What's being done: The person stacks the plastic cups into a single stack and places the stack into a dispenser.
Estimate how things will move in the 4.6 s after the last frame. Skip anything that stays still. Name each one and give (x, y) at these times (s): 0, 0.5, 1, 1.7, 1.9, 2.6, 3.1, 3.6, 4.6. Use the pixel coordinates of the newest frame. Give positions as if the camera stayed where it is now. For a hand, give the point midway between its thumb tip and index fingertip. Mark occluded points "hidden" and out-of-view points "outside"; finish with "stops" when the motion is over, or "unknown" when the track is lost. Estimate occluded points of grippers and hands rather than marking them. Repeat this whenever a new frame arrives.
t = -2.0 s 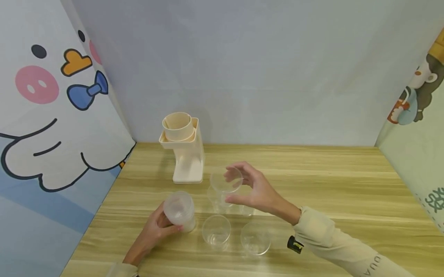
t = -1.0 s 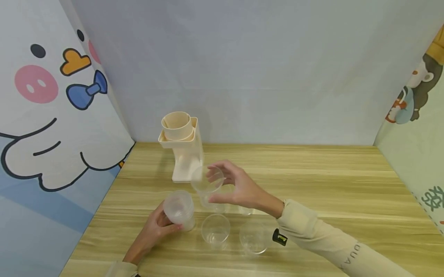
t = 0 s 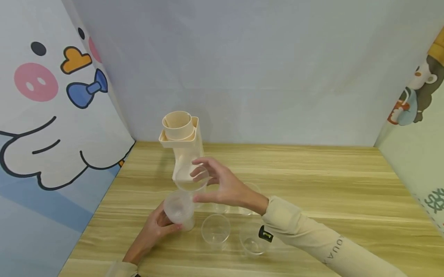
clear plastic cup: (192, 185) (185, 186) (177, 187) (176, 194) (176, 195) (178, 201) (179, 204) (179, 206) hidden
right hand: (192, 178) (184, 177) (176, 179) (174, 188) (175, 190) (178, 194) (178, 195) (179, 196) (186, 197)

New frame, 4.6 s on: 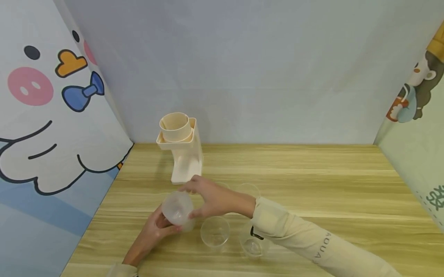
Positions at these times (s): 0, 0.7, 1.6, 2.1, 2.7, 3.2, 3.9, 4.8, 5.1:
clear plastic cup: (255, 242) (255, 242) (255, 242) (255, 242) (255, 242) (255, 242) (254, 240) (254, 230) (254, 224)
right hand: (184, 200) (205, 196) (237, 215) (250, 225) (257, 235) (251, 236) (250, 232) (249, 224) (249, 219)

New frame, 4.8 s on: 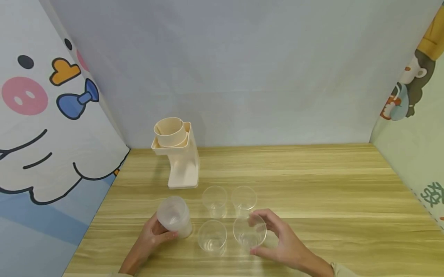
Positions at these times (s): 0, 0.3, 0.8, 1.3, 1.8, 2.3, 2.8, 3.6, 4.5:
clear plastic cup: (249, 232) (249, 226) (245, 219) (234, 212) (225, 207) (216, 204) (207, 201) (193, 198) (183, 192)
right hand: (245, 227) (245, 221) (241, 214) (232, 207) (223, 203) (215, 198) (205, 196) (192, 192) (185, 187)

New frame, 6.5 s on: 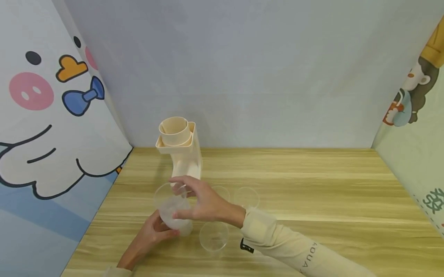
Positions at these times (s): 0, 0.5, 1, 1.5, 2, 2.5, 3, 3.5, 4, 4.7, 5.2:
clear plastic cup: (173, 202) (174, 206) (174, 209) (175, 212) hidden hidden hidden hidden hidden hidden hidden
right hand: (171, 194) (172, 198) (173, 201) (175, 203) (178, 203) (187, 201) (205, 195) (222, 194) (235, 193) (244, 193) (240, 198)

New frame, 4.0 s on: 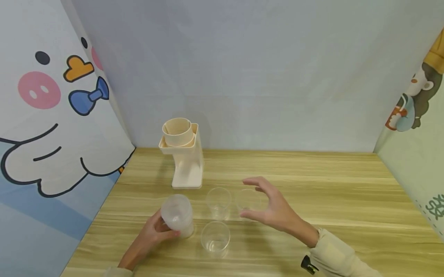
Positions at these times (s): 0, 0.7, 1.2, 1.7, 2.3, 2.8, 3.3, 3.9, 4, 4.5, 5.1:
clear plastic cup: (247, 204) (247, 204) (247, 204) (248, 204) (248, 201) (249, 200) (249, 198) (247, 197) (246, 197) (245, 195) (238, 193)

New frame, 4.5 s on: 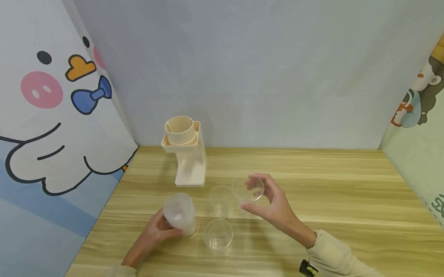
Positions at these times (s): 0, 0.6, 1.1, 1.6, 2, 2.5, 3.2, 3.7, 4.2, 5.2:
clear plastic cup: (248, 193) (241, 192) (234, 191) (226, 191) (220, 191) (214, 189) (205, 188) (198, 187) (193, 186) (180, 188)
right hand: (242, 187) (236, 187) (230, 187) (223, 186) (217, 185) (211, 184) (204, 183) (197, 182) (192, 181) (181, 183)

